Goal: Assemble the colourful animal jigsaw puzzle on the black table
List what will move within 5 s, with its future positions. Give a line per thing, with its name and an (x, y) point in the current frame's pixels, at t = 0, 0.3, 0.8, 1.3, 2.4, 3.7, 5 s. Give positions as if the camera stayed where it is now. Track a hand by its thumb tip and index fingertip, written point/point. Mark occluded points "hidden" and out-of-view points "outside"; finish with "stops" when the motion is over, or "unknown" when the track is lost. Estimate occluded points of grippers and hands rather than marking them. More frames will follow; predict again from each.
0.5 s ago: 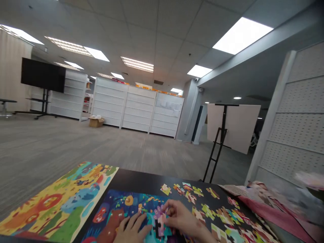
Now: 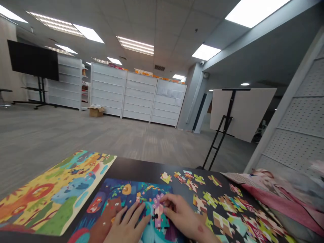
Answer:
blue animal jigsaw puzzle: (132, 211) (132, 211) (132, 211) (132, 211) (144, 218) (138, 186) (136, 189)
yellow animal jigsaw puzzle: (58, 189) (58, 189) (58, 189) (58, 189) (67, 179) (81, 184) hidden
left hand: (131, 230)/(150, 217) (136, 231)/(150, 217) (135, 231)/(150, 217) (136, 231)/(150, 217) outside/(69, 231) (83, 203)/(82, 183) unknown
right hand: (164, 210)/(158, 204) (165, 210)/(169, 207) (163, 211)/(169, 212) (162, 216)/(169, 215) (149, 235)/(160, 212) (105, 194)/(122, 178) (116, 201)/(118, 186)

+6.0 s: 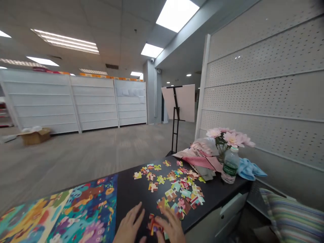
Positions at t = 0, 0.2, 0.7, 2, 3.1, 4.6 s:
red joined puzzle section: (154, 225) (158, 222) (145, 208) (148, 219) (140, 225) (134, 228)
red puzzle piece with white stripe: hidden hidden hidden (168, 210) (154, 220) (144, 223)
mint green puzzle piece: (170, 218) (170, 213) (170, 203) hidden hidden hidden
left hand: (149, 237)/(149, 209) (164, 223)/(161, 201) (145, 212)/(148, 201) (144, 231)/(149, 207) (135, 234)/(140, 213) (128, 239)/(135, 227)
right hand: (159, 229)/(157, 213) (172, 222)/(172, 201) (177, 196)/(176, 190) (170, 211)/(169, 204) (160, 225)/(155, 216) (150, 231)/(143, 228)

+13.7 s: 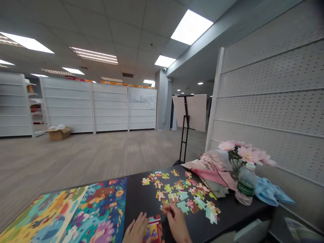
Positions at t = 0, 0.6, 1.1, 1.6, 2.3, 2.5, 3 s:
red joined puzzle section: hidden hidden hidden (152, 234) (151, 227) (147, 224) (146, 221)
brown and lime puzzle piece: (165, 205) (165, 207) (166, 208) (166, 208) (163, 209) (167, 216) (168, 215)
right hand: (168, 211)/(164, 213) (167, 210)/(164, 212) (192, 204)/(195, 197) (168, 214)/(166, 203) (171, 215)/(162, 213) (172, 227)/(163, 217) (170, 224)/(164, 209)

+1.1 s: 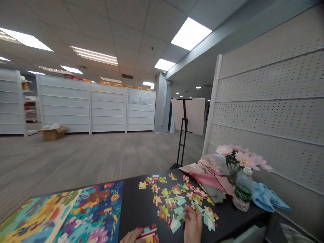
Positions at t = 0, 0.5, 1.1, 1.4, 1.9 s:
red joined puzzle section: hidden (148, 240) (147, 233) (142, 229) (142, 226)
brown and lime puzzle piece: (163, 213) (163, 212) (160, 214) (164, 221) (165, 220)
right hand: (190, 208)/(193, 202) (165, 219)/(162, 207) (167, 220)/(159, 218) (168, 233)/(160, 221) (167, 230)/(160, 214)

